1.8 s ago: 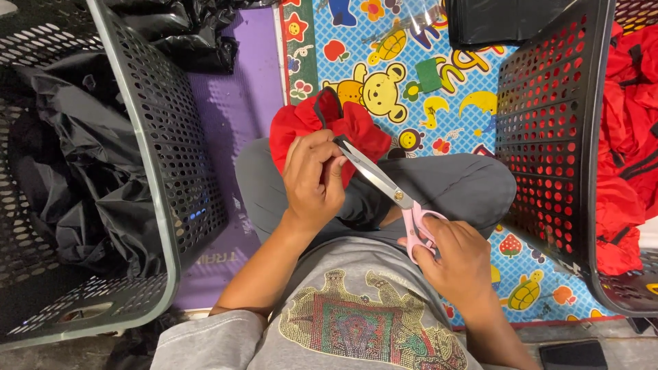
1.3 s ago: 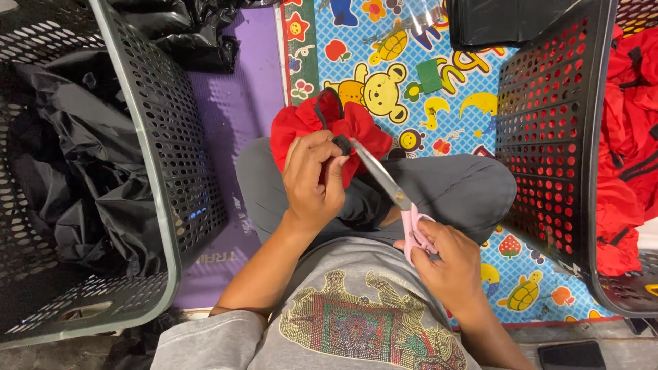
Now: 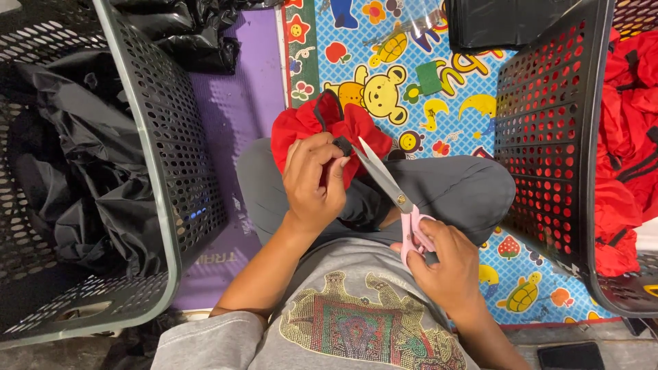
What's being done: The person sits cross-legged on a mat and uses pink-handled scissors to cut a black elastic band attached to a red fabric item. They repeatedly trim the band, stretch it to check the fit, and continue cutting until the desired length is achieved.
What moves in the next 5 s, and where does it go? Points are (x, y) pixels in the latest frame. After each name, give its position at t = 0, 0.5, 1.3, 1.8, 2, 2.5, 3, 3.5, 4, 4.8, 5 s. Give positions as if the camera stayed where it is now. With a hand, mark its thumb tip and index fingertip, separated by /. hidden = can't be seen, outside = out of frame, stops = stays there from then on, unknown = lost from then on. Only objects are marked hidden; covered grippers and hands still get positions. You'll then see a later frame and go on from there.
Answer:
pink-handled scissors: (401, 199) (393, 198) (395, 194) (391, 197) (392, 195) (415, 183) (427, 145) (437, 118) (436, 152) (419, 86) (432, 72)
red fabric item with black elastic band: (331, 134) (330, 133) (330, 133) (330, 134) (331, 134) (342, 140) (358, 156) (361, 157) (365, 153) (368, 170) (369, 168)
left hand: (343, 157)/(340, 154) (344, 158)/(338, 154) (339, 159)/(340, 156) (343, 159)/(338, 154) (343, 160)/(336, 154) (341, 153)/(336, 155) (324, 142)/(325, 137) (328, 142)/(332, 126) (348, 151)/(340, 140) (358, 161)/(369, 161) (346, 156)/(351, 155)
right hand: (412, 249)/(421, 223) (404, 239)/(414, 222) (409, 237)/(416, 219) (397, 239)/(413, 221) (406, 235)/(414, 219) (409, 231)/(421, 216) (411, 191)/(420, 179) (428, 161)/(434, 151) (404, 195)/(427, 174) (385, 143)/(403, 127) (417, 114)/(423, 105)

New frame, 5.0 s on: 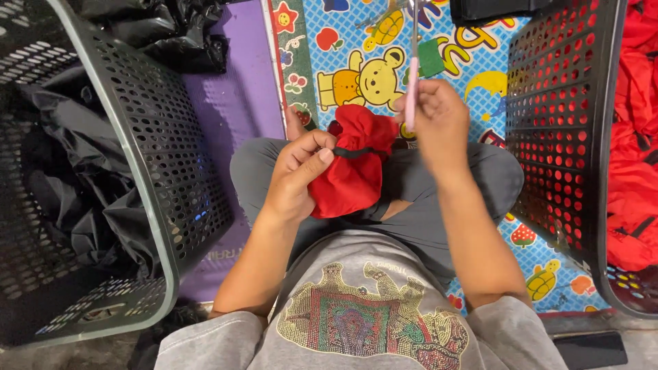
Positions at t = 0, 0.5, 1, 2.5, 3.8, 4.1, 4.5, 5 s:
pink-handled scissors: (414, 53) (432, 80) (426, 82) stops
red fabric item with black elastic band: (352, 162) (346, 161) (349, 153) (368, 161) (355, 160) (361, 164) (365, 153) (361, 150)
left hand: (327, 152)/(333, 150) (323, 157)/(333, 143) (332, 153)/(338, 139) (335, 167)/(333, 168) (335, 166)/(338, 169) (364, 173)/(362, 163) (307, 156)/(312, 178) (269, 156)/(277, 174)
right hand: (405, 100)/(411, 90) (430, 92)/(438, 100) (393, 113)/(390, 107) (426, 154)/(432, 142) (391, 169)/(383, 163) (380, 164)/(377, 164) (437, 138)/(427, 156) (462, 139)/(458, 152)

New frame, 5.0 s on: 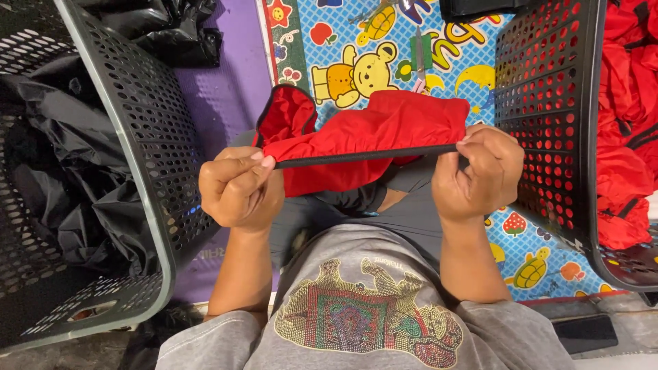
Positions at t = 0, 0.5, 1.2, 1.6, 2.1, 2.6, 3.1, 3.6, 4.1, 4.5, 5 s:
red fabric item with black elastic band: (358, 139) (355, 153) (356, 165) (364, 149) (364, 138) (352, 146) (354, 143) (356, 161) (354, 160) (366, 163) (369, 164)
left hand: (264, 144)/(272, 162) (310, 157)/(311, 160) (292, 158)/(293, 166) (372, 170)/(368, 137) (309, 146)/(326, 164) (259, 140)/(277, 168) (252, 141)/(270, 153) (285, 146)/(293, 152) (288, 144)/(290, 154) (372, 159)/(375, 128) (358, 149)/(365, 142)
right hand: (459, 129)/(455, 142) (405, 153)/(414, 160) (437, 144)/(430, 157) (379, 166)/(378, 159) (415, 138)/(402, 155) (447, 138)/(429, 154) (436, 129)/(443, 146) (439, 127)/(442, 149) (431, 144)/(422, 150) (397, 154)/(385, 147) (381, 158)/(387, 142)

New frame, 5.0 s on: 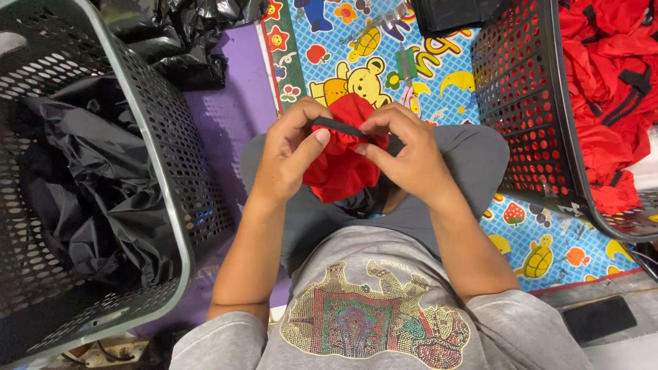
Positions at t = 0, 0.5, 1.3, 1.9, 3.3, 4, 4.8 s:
red fabric item with black elastic band: (344, 149) (339, 133) (328, 120) (328, 124) (332, 92) (339, 108) (345, 126)
left hand: (331, 131)/(338, 127) (283, 117)/(287, 121) (279, 107)/(283, 102) (230, 108)/(241, 116) (241, 78)/(265, 74) (220, 84)/(230, 88) (225, 114)/(231, 115)
right hand: (357, 146)/(360, 130) (418, 106)/(407, 108) (408, 84)/(395, 87) (417, 96)/(410, 105) (399, 67)/(398, 64) (447, 84)/(445, 90) (443, 106)/(436, 105)

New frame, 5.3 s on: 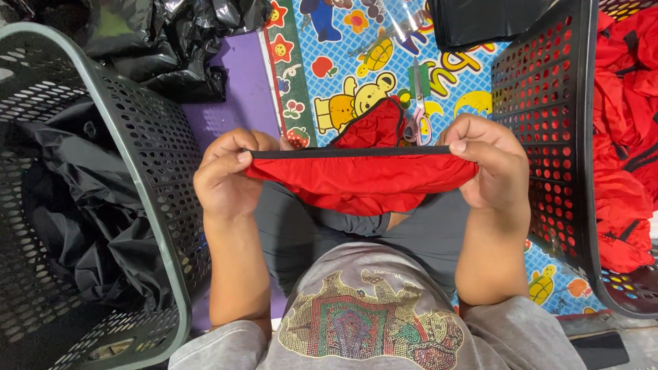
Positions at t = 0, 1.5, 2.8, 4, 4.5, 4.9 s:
red fabric item with black elastic band: (358, 168) (370, 154) (351, 165) (375, 172) (340, 172) (351, 182)
left hand: (245, 162)/(251, 160) (268, 141)/(272, 142) (238, 131)/(252, 155) (356, 169)/(356, 151) (310, 140)/(311, 149) (282, 143)/(278, 158)
right hand: (458, 148)/(453, 149) (443, 134)/(439, 143) (395, 149)/(407, 149) (361, 170)/(356, 153) (384, 160)/(384, 162) (407, 152)/(404, 163)

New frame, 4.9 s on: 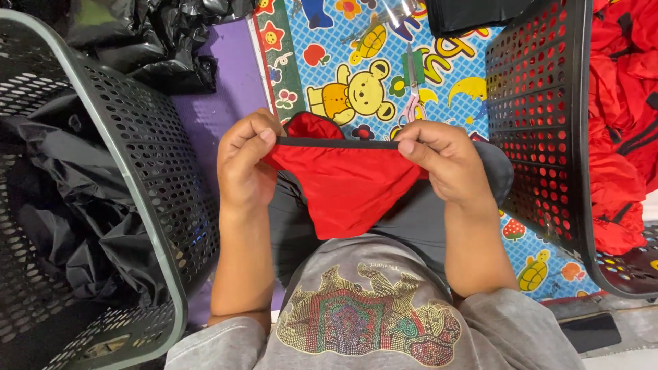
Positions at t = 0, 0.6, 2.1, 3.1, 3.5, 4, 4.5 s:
red fabric item with black elastic band: (344, 175) (344, 175) (368, 180) (343, 177) (329, 159) (350, 178) (348, 167)
left hand: (272, 135)/(269, 150) (276, 157)/(270, 168) (351, 180)/(351, 173) (328, 149)/(327, 164) (340, 153)/(338, 172) (350, 153)/(348, 171) (353, 169)/(352, 159)
right hand: (402, 142)/(400, 154) (405, 151)/(405, 159) (398, 149)/(395, 155) (370, 176)/(367, 162) (357, 156)/(352, 163) (388, 151)/(380, 158) (361, 160)/(361, 163)

